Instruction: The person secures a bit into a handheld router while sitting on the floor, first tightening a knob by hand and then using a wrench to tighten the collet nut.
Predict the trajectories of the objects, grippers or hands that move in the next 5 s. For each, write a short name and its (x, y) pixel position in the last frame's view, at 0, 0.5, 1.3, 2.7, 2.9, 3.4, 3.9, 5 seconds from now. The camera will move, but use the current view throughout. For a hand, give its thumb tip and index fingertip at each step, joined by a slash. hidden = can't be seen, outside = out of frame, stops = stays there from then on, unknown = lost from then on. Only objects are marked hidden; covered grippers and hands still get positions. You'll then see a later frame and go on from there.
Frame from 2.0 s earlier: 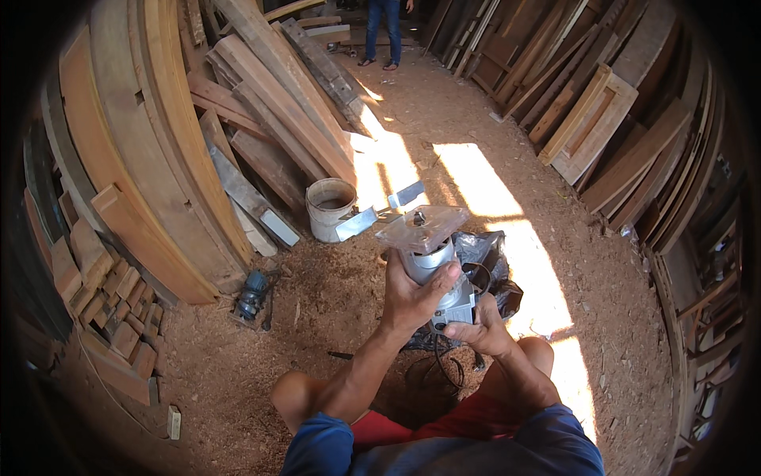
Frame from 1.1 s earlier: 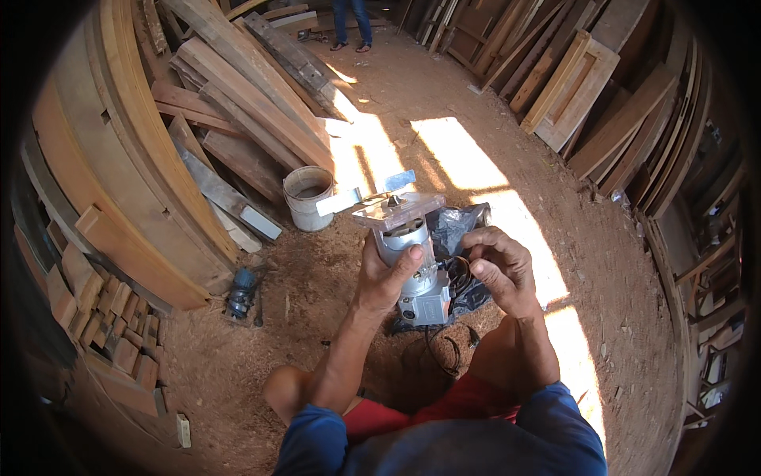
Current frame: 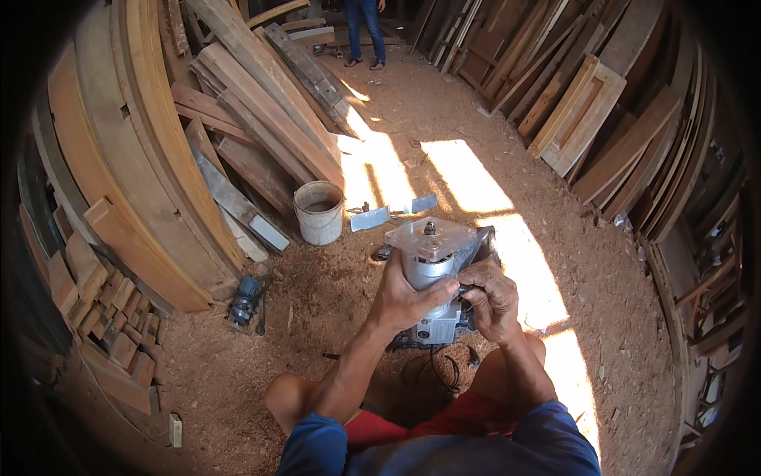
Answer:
silver handheld trim router with clear base and edge guide: (433, 280) (430, 281) (432, 283) (383, 323) (379, 347) (362, 345) (347, 344) (354, 344)
left hand: (451, 286)/(429, 241) (454, 288)/(422, 238) (453, 290)/(431, 242) (401, 332)/(386, 290) (394, 354)/(379, 310) (382, 352)/(363, 311) (362, 344)/(351, 310) (369, 345)/(349, 306)
right hand: (459, 293)/(461, 280) (463, 290)/(454, 285) (465, 286)/(457, 295) (410, 325)/(415, 343) (405, 346)/(411, 363) (389, 344)/(394, 362) (376, 357)/(374, 347) (381, 340)/(377, 356)

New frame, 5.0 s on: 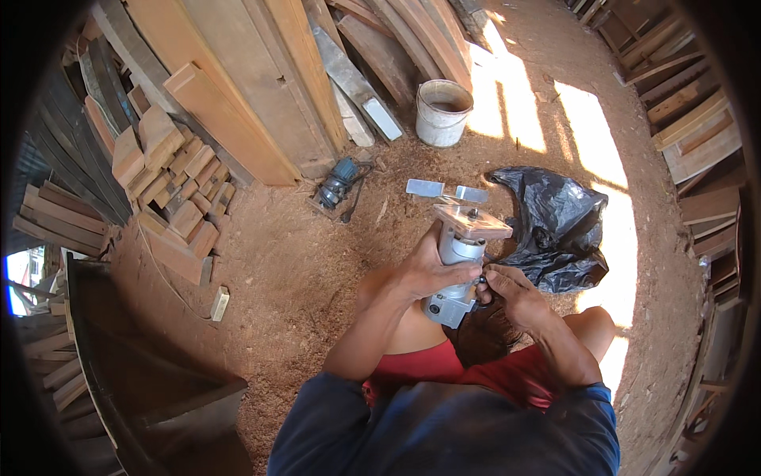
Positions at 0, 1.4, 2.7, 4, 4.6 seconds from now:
silver handheld trim router with clear base and edge guide: (459, 264) (473, 251) (447, 227) (455, 243) (454, 246)
left hand: (479, 272)/(467, 221) (494, 253)/(479, 215) (457, 228)/(442, 197) (465, 244)/(466, 216) (469, 249)/(461, 211)
right hand: (488, 270)/(476, 285) (461, 311)/(465, 290) (459, 289)/(468, 250) (445, 299)/(456, 270) (447, 300)/(452, 272)

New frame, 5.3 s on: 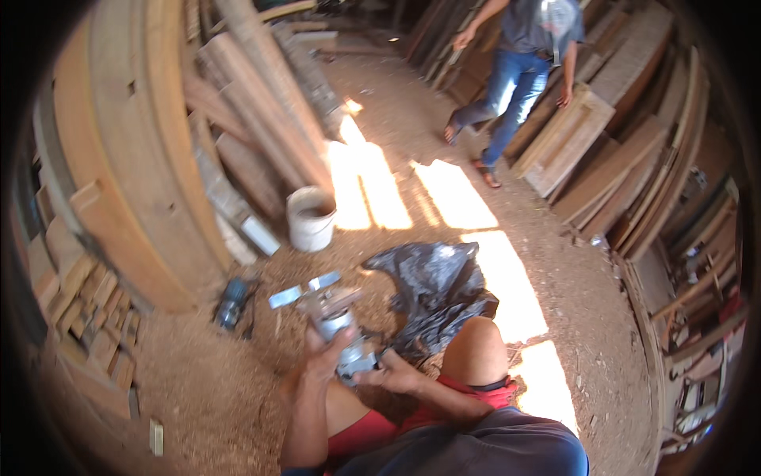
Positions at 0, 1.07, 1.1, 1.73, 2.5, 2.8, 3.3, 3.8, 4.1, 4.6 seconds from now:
silver handheld trim router with clear base and edge guide: (342, 336) (371, 345) (371, 345) (369, 345) (382, 337) (398, 338) (385, 336) (380, 322) (393, 312) (405, 314)
left hand: (351, 330)/(342, 308) (382, 346)/(379, 319) (382, 346)/(380, 320) (381, 346)/(381, 322) (394, 343)/(387, 312) (412, 344)/(403, 311) (399, 340)/(386, 307) (393, 328)/(377, 296) (410, 317)/(386, 289) (420, 320)/(400, 290)
right hand: (353, 378)/(350, 347) (370, 303)/(361, 298) (369, 304)/(360, 300) (375, 295)/(365, 290) (411, 344)/(406, 335) (425, 343)/(423, 346) (411, 331)/(412, 344) (403, 312)/(413, 325) (417, 297)/(424, 318) (424, 302)/(435, 322)

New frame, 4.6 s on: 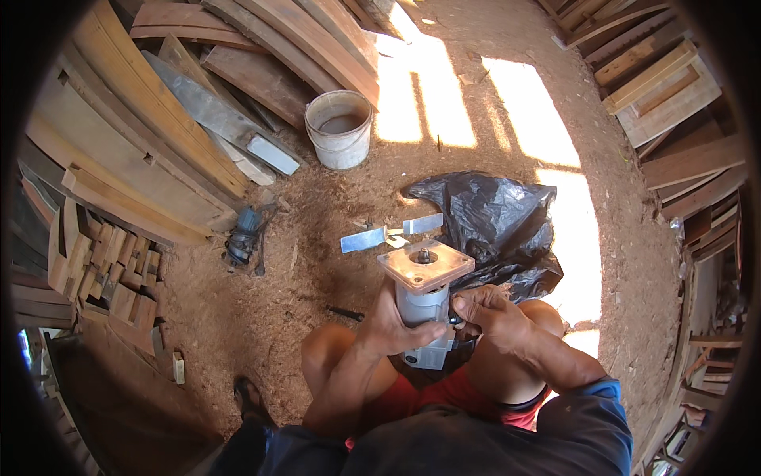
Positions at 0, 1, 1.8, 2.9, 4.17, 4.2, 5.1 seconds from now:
silver handheld trim router with clear base and edge guide: (424, 309) (347, 314) (340, 303) (337, 313) (344, 309) (345, 309) (354, 305)
left hand: (440, 328)/(427, 266) (350, 316)/(354, 285) (341, 296)/(349, 280) (333, 310)/(348, 290) (349, 313)/(352, 283) (348, 313)/(351, 284) (366, 309)/(350, 264)
right hand: (454, 298)/(464, 328) (378, 323)/(370, 303) (369, 305)/(365, 287) (368, 314)/(365, 299) (372, 302)/(377, 307) (372, 302)/(377, 307) (384, 295)/(385, 304)

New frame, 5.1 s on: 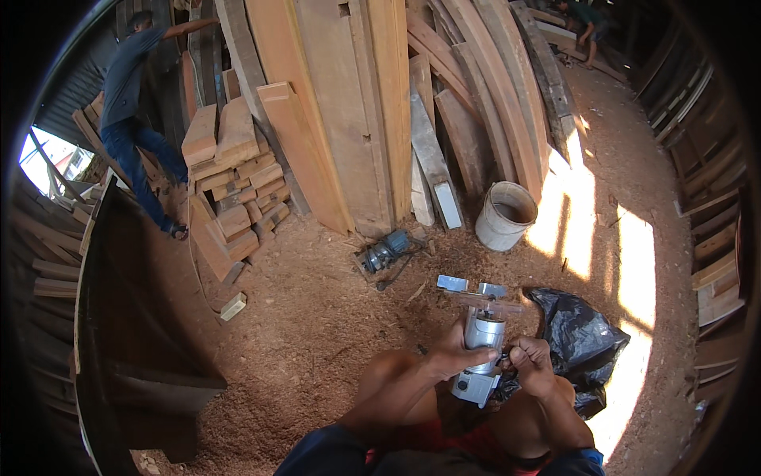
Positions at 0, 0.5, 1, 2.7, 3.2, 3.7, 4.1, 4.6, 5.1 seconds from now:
left hand: (493, 353)/(491, 318) (488, 342)/(492, 330) (494, 346)/(495, 328) (491, 345)/(486, 309) (488, 349)/(483, 309) (483, 356)/(485, 318) (481, 362)/(474, 312) (483, 349)/(481, 314) (478, 348)/(479, 319)

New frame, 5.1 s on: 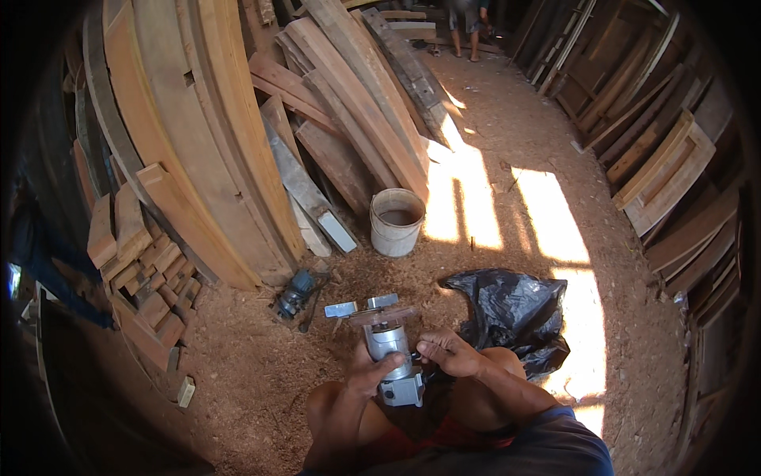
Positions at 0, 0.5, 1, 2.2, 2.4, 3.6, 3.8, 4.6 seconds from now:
silver handheld trim router with clear base and edge guide: (391, 352) (395, 355) (401, 358) (407, 364) (395, 360) (404, 358) (403, 354) (391, 360)
left hand: (401, 356)/(394, 329) (403, 357)/(395, 334) (415, 363)/(398, 327) (421, 374)/(417, 331) (405, 367)/(403, 333) (423, 372)/(394, 320) (422, 365)/(388, 316) (414, 372)/(386, 330)
right hand: (418, 346)/(422, 359) (422, 348)/(425, 365) (428, 351)/(435, 366) (415, 305)/(412, 303) (433, 328)/(436, 333) (431, 347)/(438, 368) (426, 344)/(432, 366) (404, 317)/(406, 324)

